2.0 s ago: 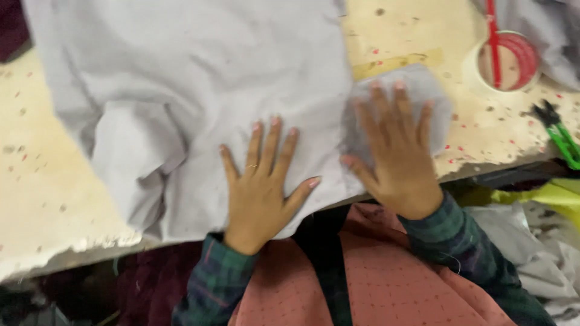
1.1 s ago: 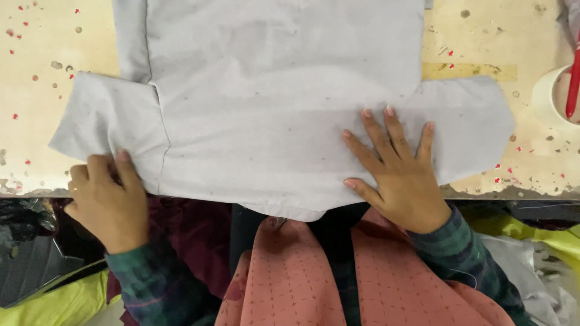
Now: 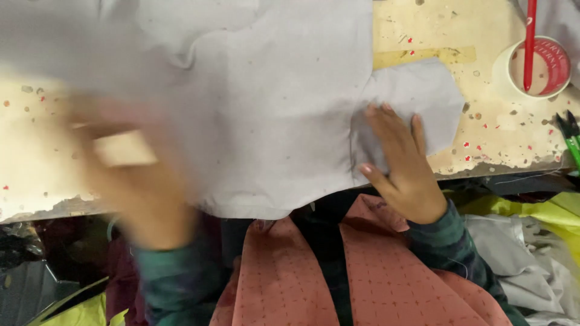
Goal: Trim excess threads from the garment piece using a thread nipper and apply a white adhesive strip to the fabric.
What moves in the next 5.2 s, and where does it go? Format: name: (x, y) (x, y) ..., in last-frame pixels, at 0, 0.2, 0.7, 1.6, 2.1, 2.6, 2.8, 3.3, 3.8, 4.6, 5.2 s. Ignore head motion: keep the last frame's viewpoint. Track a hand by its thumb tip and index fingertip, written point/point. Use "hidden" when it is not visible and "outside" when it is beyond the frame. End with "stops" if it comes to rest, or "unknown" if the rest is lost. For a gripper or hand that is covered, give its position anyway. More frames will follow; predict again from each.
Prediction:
light grey short-sleeved shirt: (267, 95) (288, 89) (321, 99) (315, 102) (314, 100) (311, 106) (309, 107) (317, 101) (316, 100) (321, 96) (322, 95)
left hand: (140, 123)/(127, 116) (341, 194)/(379, 164) (314, 198)/(303, 150) (311, 187)/(318, 167) (313, 189)/(324, 171) (310, 187)/(319, 168) (302, 184)/(315, 156) (300, 189)/(309, 144) (298, 182)/(299, 140) (315, 180)/(291, 144) (331, 202)/(344, 170)
right hand: (364, 166)/(370, 115) (427, 144)/(438, 89) (423, 123)/(440, 84) (324, 177)/(338, 165) (331, 168)/(316, 153) (331, 137)/(334, 141) (335, 163)/(334, 124) (382, 164)/(371, 148) (328, 156)/(332, 143) (329, 172)/(349, 149) (334, 77)/(337, 75)

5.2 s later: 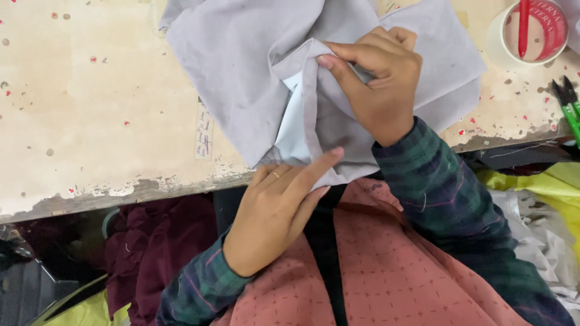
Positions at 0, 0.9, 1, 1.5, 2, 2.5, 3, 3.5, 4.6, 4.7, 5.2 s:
light grey short-sleeved shirt: (308, 72) (316, 68) (318, 68) (318, 73) (316, 74) (319, 74) (277, 96) (272, 98) (280, 92) (282, 91) (276, 88)
left hand: (324, 186)/(335, 152) (314, 163)/(331, 172) (312, 161)/(333, 171) (309, 167)/(315, 181) (291, 154)/(300, 158) (288, 162)/(292, 169) (193, 193)/(182, 197) (187, 182)/(170, 185) (206, 175)/(190, 181) (205, 174)/(189, 180) (200, 173)/(184, 179)
right hand: (321, 53)/(324, 51) (335, 145)/(325, 146) (341, 149)/(325, 155) (387, 133)/(387, 132) (385, 167)/(388, 147) (399, 144)/(402, 152) (418, 139)/(431, 153) (417, 136)/(411, 140) (431, 159)/(438, 159) (440, 151)/(448, 155) (424, 188)/(433, 165)

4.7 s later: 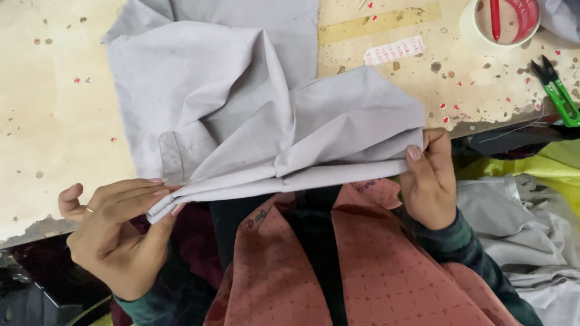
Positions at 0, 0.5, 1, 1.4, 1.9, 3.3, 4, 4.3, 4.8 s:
light grey short-sleeved shirt: (249, 107) (245, 104) (244, 105) (250, 112) (253, 103) (276, 83) (275, 80) (274, 77) (258, 70)
left hand: (181, 193)/(165, 200) (177, 192)/(161, 200) (174, 197)/(157, 203) (154, 208)/(136, 210) (181, 197)/(164, 197) (231, 189)/(235, 195) (226, 169)/(216, 164) (218, 160)/(210, 149) (217, 144)/(213, 123)
right hand: (411, 150)/(420, 152) (403, 186)/(408, 163) (391, 156)/(399, 134) (413, 159)/(427, 156) (436, 125)/(437, 117) (437, 113)/(414, 105) (304, 139)/(299, 137) (295, 152)/(303, 146) (283, 152)/(287, 126)

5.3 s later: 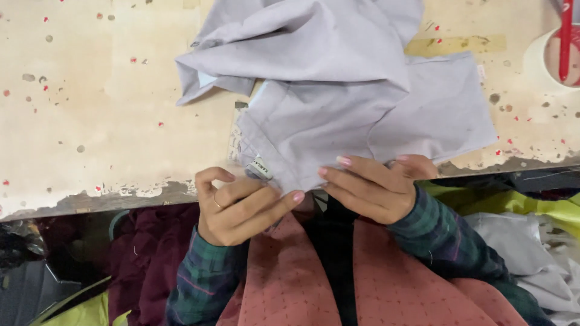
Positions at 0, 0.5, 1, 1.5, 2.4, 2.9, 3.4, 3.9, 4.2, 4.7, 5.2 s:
light grey short-sleeved shirt: (335, 83) (334, 82) (335, 82) (340, 85) (333, 86) (333, 85) (334, 85) (336, 86) (339, 88) (339, 86) (329, 104)
left hand: (281, 198)/(297, 194) (284, 165)/(284, 150) (282, 174)/(288, 170) (283, 181)/(294, 177) (280, 163)/(285, 157) (282, 157)/(282, 150) (281, 155)/(281, 148) (282, 149)/(283, 141) (358, 160)/(360, 143) (340, 162)/(349, 164) (293, 182)/(304, 182)
right hand: (316, 176)/(323, 169) (335, 167)/(337, 150) (365, 150)/(372, 153) (413, 162)/(383, 160) (385, 160)/(363, 160) (371, 152)/(371, 149) (369, 145)/(381, 141) (373, 145)/(375, 147) (378, 149)/(373, 158) (421, 164)/(419, 174) (451, 193)/(467, 199)

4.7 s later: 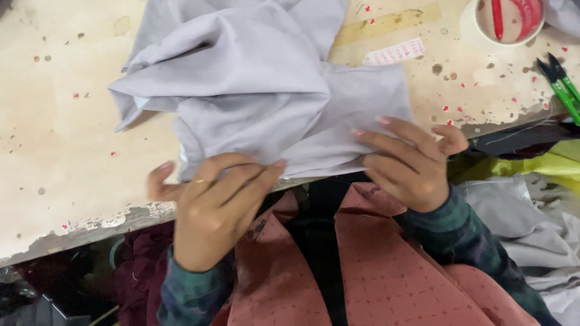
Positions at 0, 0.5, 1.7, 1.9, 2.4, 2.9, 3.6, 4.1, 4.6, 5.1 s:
light grey short-sleeved shirt: (263, 92) (255, 112) (236, 122) (223, 124) (227, 103) (241, 86) (237, 92) (238, 89) (255, 85) (256, 69)
left hand: (272, 168)/(282, 168) (233, 195)/(243, 193) (192, 200)/(206, 203) (201, 211)/(208, 207) (255, 195)/(245, 166) (285, 118)/(302, 115) (355, 128)/(351, 130) (359, 128)/(349, 124) (318, 118)/(300, 115) (321, 118)/(304, 104)
right hand: (366, 154)/(367, 163) (401, 178)/(418, 181) (376, 224)/(372, 208) (369, 163)/(371, 151) (345, 89)/(343, 80) (372, 147)/(376, 152) (375, 134)/(373, 134) (364, 139)/(377, 119) (382, 122)/(381, 109) (394, 98)/(391, 92)

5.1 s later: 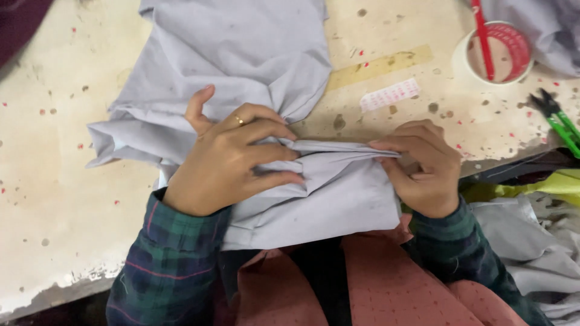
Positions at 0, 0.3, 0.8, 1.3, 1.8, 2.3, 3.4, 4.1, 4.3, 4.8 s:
light grey short-sleeved shirt: (245, 131) (245, 124) (246, 121) (244, 117) (247, 112) (239, 133) (233, 152) (236, 159) (235, 165) (245, 161)
left hand: (308, 179)/(291, 164) (304, 164)/(287, 156) (291, 153)/(279, 164) (289, 155)/(274, 163) (289, 150)/(277, 157) (354, 189)/(361, 171) (371, 209)/(379, 199) (366, 209)/(382, 195) (369, 211)/(378, 199) (322, 226)/(329, 218)
right hand: (380, 149)/(376, 145) (382, 148)/(378, 142) (375, 149)/(374, 146) (370, 156)/(374, 146) (367, 149)/(374, 142) (365, 134)/(365, 127) (347, 126)/(353, 120) (372, 148)/(375, 129) (387, 234)/(378, 208) (393, 200)/(389, 201)

